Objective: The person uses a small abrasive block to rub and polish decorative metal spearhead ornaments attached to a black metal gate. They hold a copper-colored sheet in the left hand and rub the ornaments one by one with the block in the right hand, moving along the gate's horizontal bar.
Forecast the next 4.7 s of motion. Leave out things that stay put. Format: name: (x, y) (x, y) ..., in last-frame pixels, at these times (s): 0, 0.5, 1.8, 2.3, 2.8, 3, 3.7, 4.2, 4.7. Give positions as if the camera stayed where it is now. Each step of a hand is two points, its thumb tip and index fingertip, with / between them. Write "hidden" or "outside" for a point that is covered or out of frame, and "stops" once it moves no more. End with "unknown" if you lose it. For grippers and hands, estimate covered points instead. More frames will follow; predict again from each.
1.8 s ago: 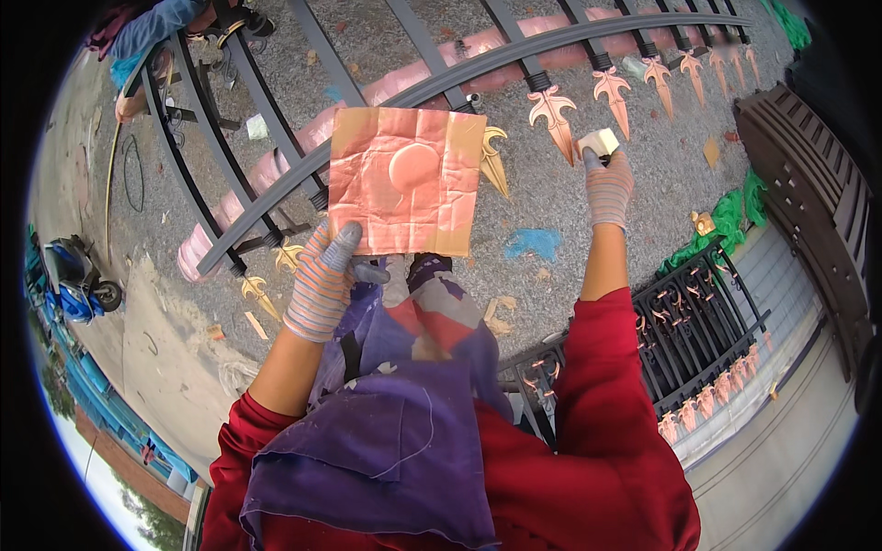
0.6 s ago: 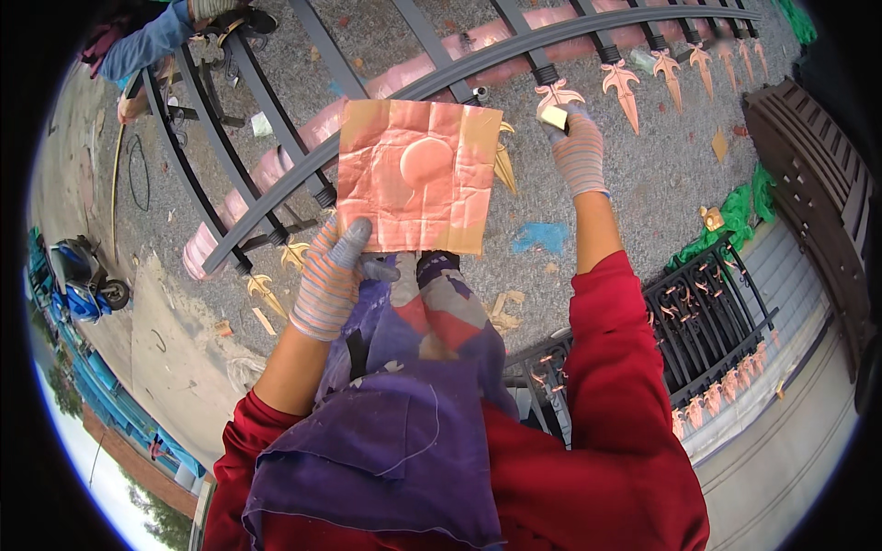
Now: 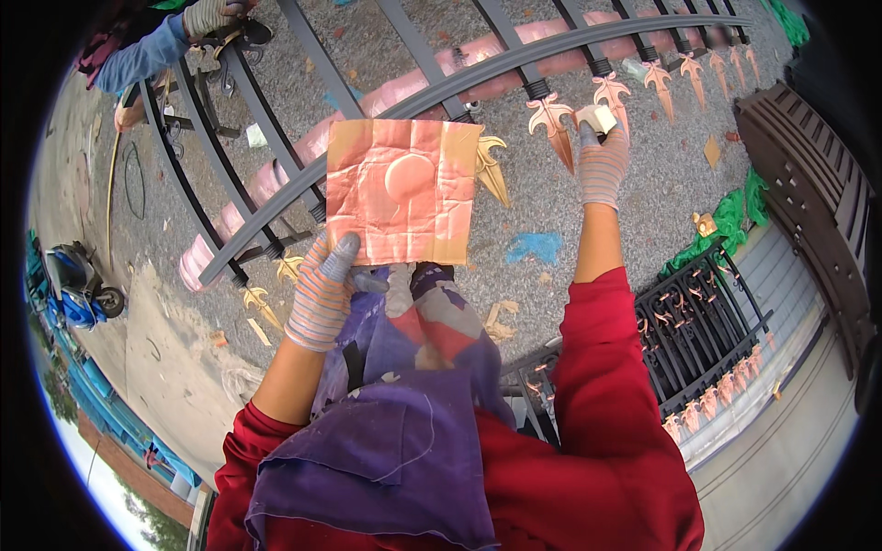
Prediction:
copper-painted cardboard sheet: (402, 190) (398, 188) (398, 185) (392, 189) (386, 196) (362, 211) (344, 221) (332, 211) (328, 206)
small pale yellow sponge block: (597, 118) (574, 132) (564, 156) (582, 169) (588, 201) (518, 228) (391, 257) (517, 181) (520, 153)
left hand: (354, 240)/(363, 223) (351, 239)/(362, 222) (347, 231)/(357, 212) (345, 233)/(356, 217) (341, 240)/(353, 222) (325, 254)/(339, 235) (317, 274)/(326, 255) (302, 255)/(313, 238) (300, 256)/(305, 240)
right hand: (576, 126)/(588, 120) (570, 138)/(582, 131) (559, 168)/(573, 168) (569, 168)/(580, 169) (572, 203)/(584, 193) (494, 234)/(516, 207) (399, 261)/(394, 244) (507, 188)/(520, 174) (505, 161)/(515, 154)

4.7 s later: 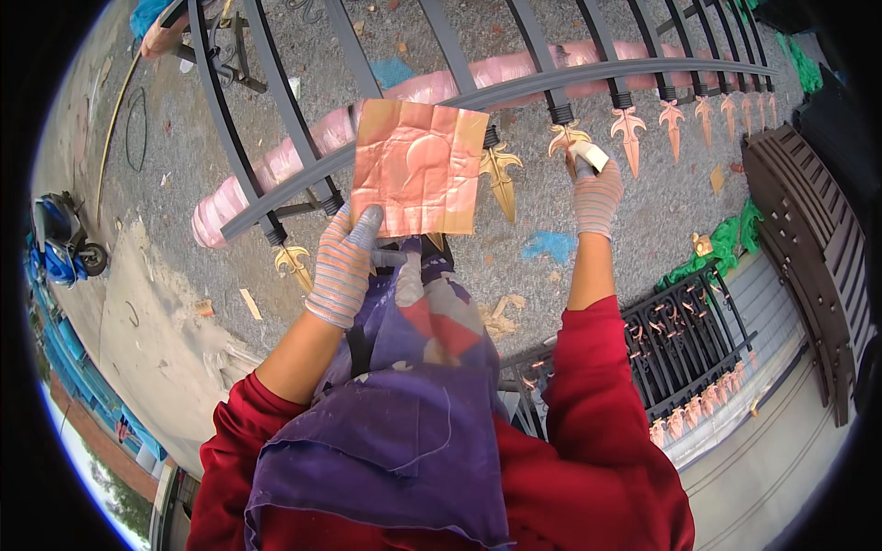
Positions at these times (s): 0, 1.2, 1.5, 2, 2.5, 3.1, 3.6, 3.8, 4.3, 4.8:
small pale yellow sponge block: (590, 154) (570, 144) (575, 144) (562, 143) (593, 140) (598, 133) (582, 145) (594, 142) (578, 132) (592, 181)
right hand: (576, 159)/(583, 155) (563, 156)/(572, 144) (574, 153)/(576, 132) (571, 151)/(571, 130) (601, 145)/(594, 124) (602, 142)/(596, 123) (590, 152)/(586, 134) (599, 150)/(595, 132) (578, 135)/(586, 126) (586, 188)/(599, 184)

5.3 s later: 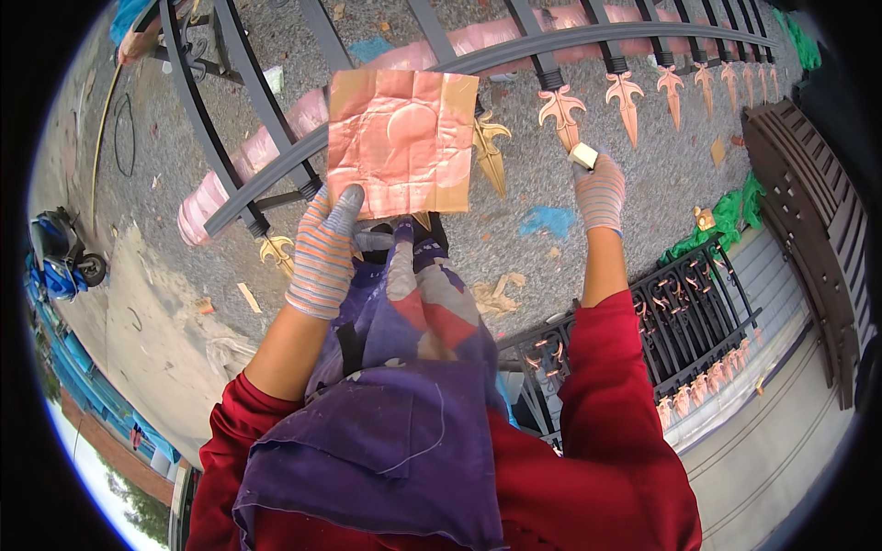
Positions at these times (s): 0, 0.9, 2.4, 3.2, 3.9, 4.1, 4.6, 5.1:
copper-painted cardboard sheet: (401, 142) (401, 147) (438, 151) (418, 135) (432, 136) (439, 136) (434, 136) (430, 137)
small pale yellow sponge block: (583, 156) (603, 171) (575, 167) (573, 133) (593, 103) (599, 112) (587, 112) (593, 121)
left hand: (358, 188)/(358, 180) (360, 195)/(359, 183) (396, 199)/(398, 182) (376, 180)/(375, 167) (390, 192)/(381, 177) (394, 182)/(389, 169) stops
right hand: (580, 166)/(590, 155) (594, 173)/(606, 172) (578, 178)/(579, 160) (564, 134)/(573, 119) (595, 110)/(597, 90) (596, 118)/(596, 100) (590, 116)/(590, 100) (587, 127)/(598, 119)

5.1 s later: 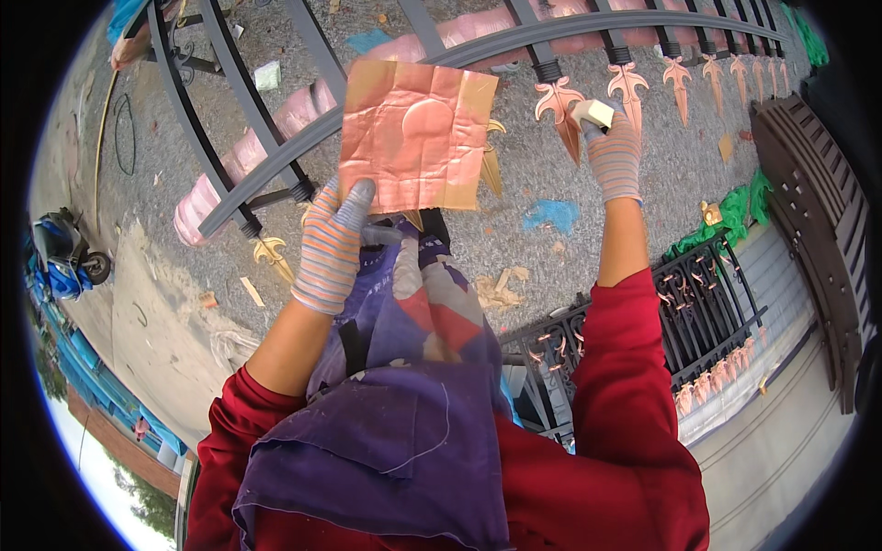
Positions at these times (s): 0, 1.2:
small pale yellow sponge block: (593, 114) (600, 150)
right hand: (587, 121)/(598, 112) (587, 163)/(603, 159)

